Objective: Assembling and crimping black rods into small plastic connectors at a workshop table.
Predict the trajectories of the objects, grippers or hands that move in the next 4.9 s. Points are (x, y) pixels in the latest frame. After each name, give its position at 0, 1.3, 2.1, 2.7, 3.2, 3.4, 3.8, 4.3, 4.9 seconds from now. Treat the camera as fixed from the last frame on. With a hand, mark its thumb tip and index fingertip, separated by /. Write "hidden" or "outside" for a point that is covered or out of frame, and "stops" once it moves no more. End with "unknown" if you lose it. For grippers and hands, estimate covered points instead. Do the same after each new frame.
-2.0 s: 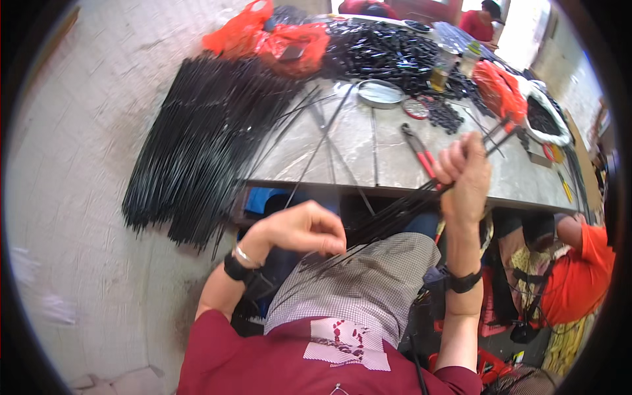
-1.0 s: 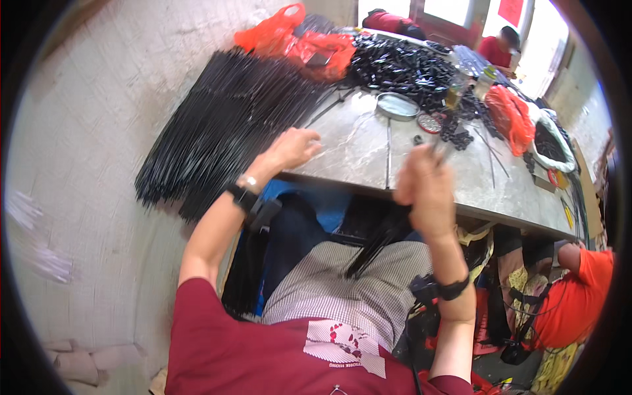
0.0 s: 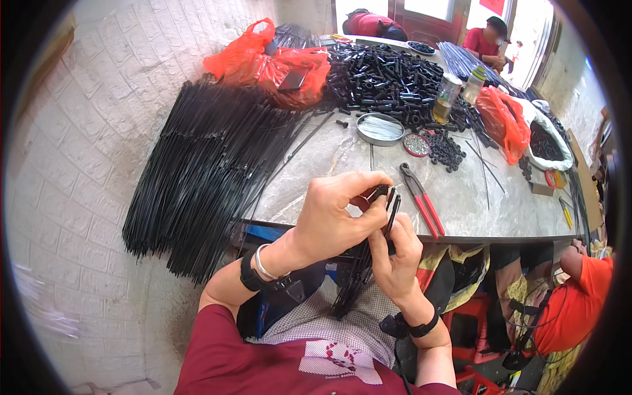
bundle of black rods threaded on wire: (363, 262) (364, 244) (370, 233) (367, 240) (361, 240) (356, 239) (361, 247) (361, 249) (352, 247)
small round black plastic connector: hidden hidden hidden (436, 177) (435, 177) (429, 175) (423, 192) (402, 205) (376, 187)
left hand: (380, 199)/(388, 180) (376, 207)/(379, 177) (372, 211)/(375, 183) (377, 218)/(376, 185) (374, 215)/(373, 183) (370, 210)/(369, 180) (373, 209)/(375, 179) (383, 208)/(384, 177) (368, 202)/(377, 171)
right hand: (367, 231)/(376, 217) (362, 235)/(371, 213) (432, 164)/(436, 162) (445, 179)/(441, 171) (433, 180)/(436, 174) (430, 181)/(427, 171) (423, 203)/(419, 183) (407, 221)/(400, 189) (389, 200)/(382, 175)

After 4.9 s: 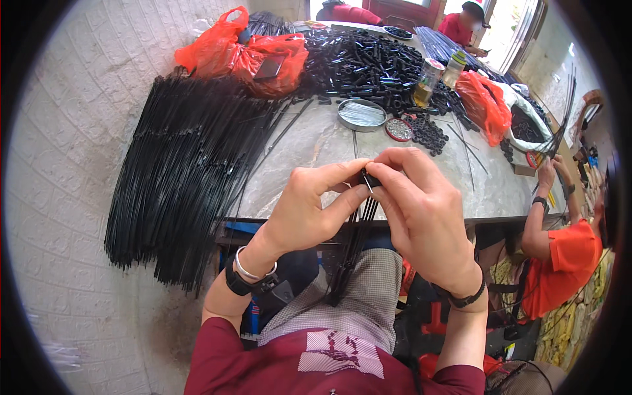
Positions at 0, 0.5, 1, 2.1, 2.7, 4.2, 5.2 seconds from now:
bundle of black rods threaded on wire: (352, 242) (337, 246) (325, 251) (289, 241) (300, 249) (323, 242) (322, 243)
small round black plastic connector: (371, 179) (345, 179) hidden hidden hidden (378, 200) (376, 195)
left hand: (364, 193)/(371, 162) (339, 190)/(345, 164) (325, 194)/(333, 171) (239, 204)/(248, 167) (254, 215)/(263, 187) (296, 213)/(305, 181) (297, 212)/(306, 181)
right hand: (385, 191)/(379, 166) (362, 201)/(352, 166) (341, 194)/(339, 185) (335, 289)/(333, 287) (335, 278)/(335, 277) (388, 202)/(380, 189) (391, 200)/(386, 186)

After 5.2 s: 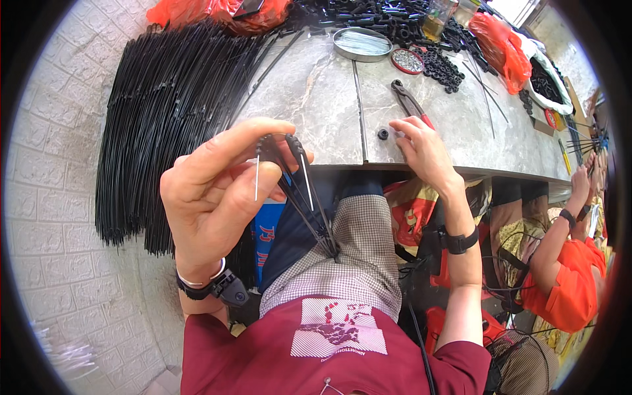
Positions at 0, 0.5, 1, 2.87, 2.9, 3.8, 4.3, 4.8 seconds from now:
bundle of black rods threaded on wire: (304, 205) (321, 211) (333, 216) (308, 219) (307, 220) (309, 219) (330, 212) (353, 212)
small round black plastic connector: (382, 134) (379, 129) (365, 128) (291, 122) (291, 122) (284, 128) (299, 137) (319, 137)
left hand: (268, 165)/(278, 120) (290, 161)/(310, 123) (341, 141)/(350, 97) (291, 135)/(297, 101) (291, 136)/(296, 102) (284, 145)/(298, 115) (304, 149)/(319, 125) (322, 153)/(335, 122)
right hand: (400, 141)/(393, 124) (385, 138)/(382, 125) (381, 150)/(376, 113) (309, 135)/(300, 105) (308, 135)/(298, 106) (309, 156)/(316, 130) (337, 151)/(335, 132) (350, 145)/(348, 134)

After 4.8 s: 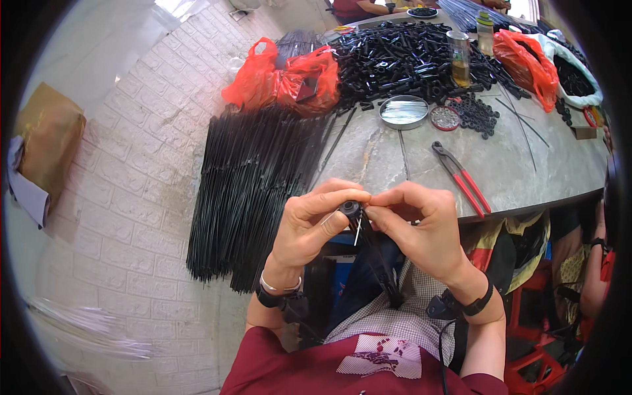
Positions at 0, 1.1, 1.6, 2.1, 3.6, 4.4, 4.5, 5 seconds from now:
bundle of black rods threaded on wire: (376, 259) (370, 261) (372, 263) (373, 263) (370, 271) (361, 275) (359, 275) (323, 259)
small round black plastic connector: (351, 208) (349, 203) (355, 198) (360, 195) (366, 199) (348, 202) (344, 202) (279, 193)
left hand: (349, 219)/(363, 196) (348, 210)/(362, 187) (355, 207)/(364, 180) (358, 199)/(366, 174) (376, 223)/(376, 187) (360, 210)/(364, 178) (356, 211)/(360, 175) (248, 213)/(303, 145)
right hand: (373, 211)/(372, 204) (372, 223)/(373, 210) (370, 226)/(369, 215) (373, 218)/(375, 212) (373, 230)/(372, 210) (359, 228)/(366, 220) (359, 239)/(358, 233) (377, 240)/(387, 212)

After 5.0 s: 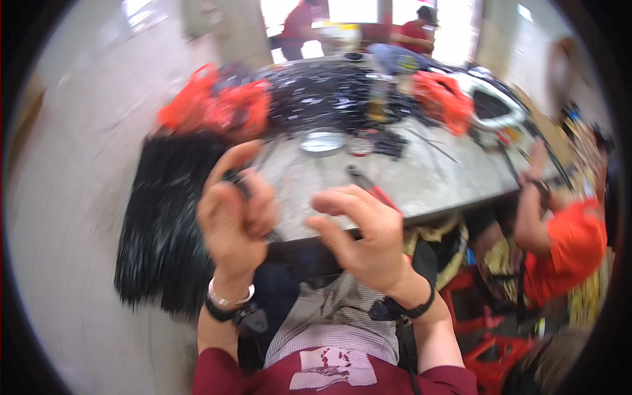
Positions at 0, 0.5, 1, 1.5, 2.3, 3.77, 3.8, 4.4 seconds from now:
bundle of black rods threaded on wire: (269, 235) (295, 260) (292, 266) (298, 255) (300, 258) (294, 247) (294, 247) (299, 250)
small round black plastic connector: (233, 177) (283, 236) (251, 245) (284, 241) (286, 250) (294, 235) (293, 234) (298, 238)
red-handled pincers: (371, 188) (371, 188) (371, 188) (371, 188) (371, 188) (331, 259) (332, 258) (337, 266)
left hand: (211, 186)/(253, 144) (258, 240)/(288, 204) (230, 249)/(253, 211) (267, 243)/(284, 213) (282, 256)/(299, 232) (281, 218)/(306, 225) (282, 218)/(307, 225) (287, 219)/(315, 234)
right hand: (311, 222)/(318, 198) (315, 259)/(317, 225) (332, 264)/(332, 250) (317, 252)/(309, 223) (353, 212)/(361, 194) (343, 290)/(346, 271) (345, 288)/(347, 268) (350, 306)/(350, 283)

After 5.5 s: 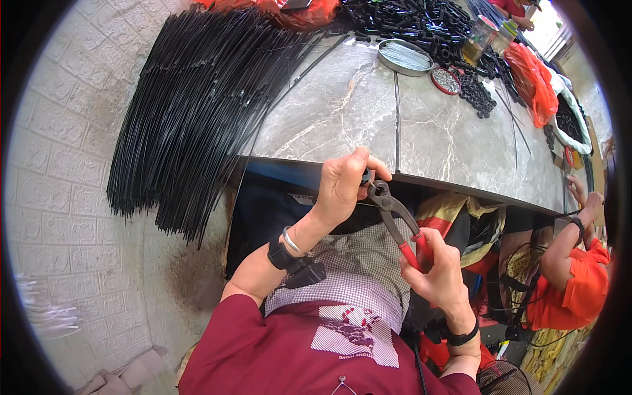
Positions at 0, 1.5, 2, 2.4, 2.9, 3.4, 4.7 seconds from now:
bundle of black rods threaded on wire: (361, 190) (362, 201) (349, 195) (354, 174) (353, 175) (350, 174) (349, 191)
small round black plastic connector: (365, 177) (368, 184) (360, 153) (343, 137) (353, 162) (350, 162) (357, 156)
red-handled pincers: (402, 224) (395, 232) (405, 218) (442, 139) stops
tiny silver metal piece: hidden hidden hidden hidden hidden (450, 77) (377, 168)
left hand: (357, 147)/(382, 181) (365, 157)/(386, 189) (348, 138)/(384, 141) (341, 149)/(358, 138) (354, 174)/(373, 163) (352, 174)/(369, 159) (363, 165)/(371, 150)
right hand: (405, 263)/(416, 237) (400, 265)/(391, 259) (412, 250)/(409, 223) (443, 171)/(455, 149) (449, 91)/(449, 85) (452, 76)/(450, 80) (396, 160)/(390, 155)

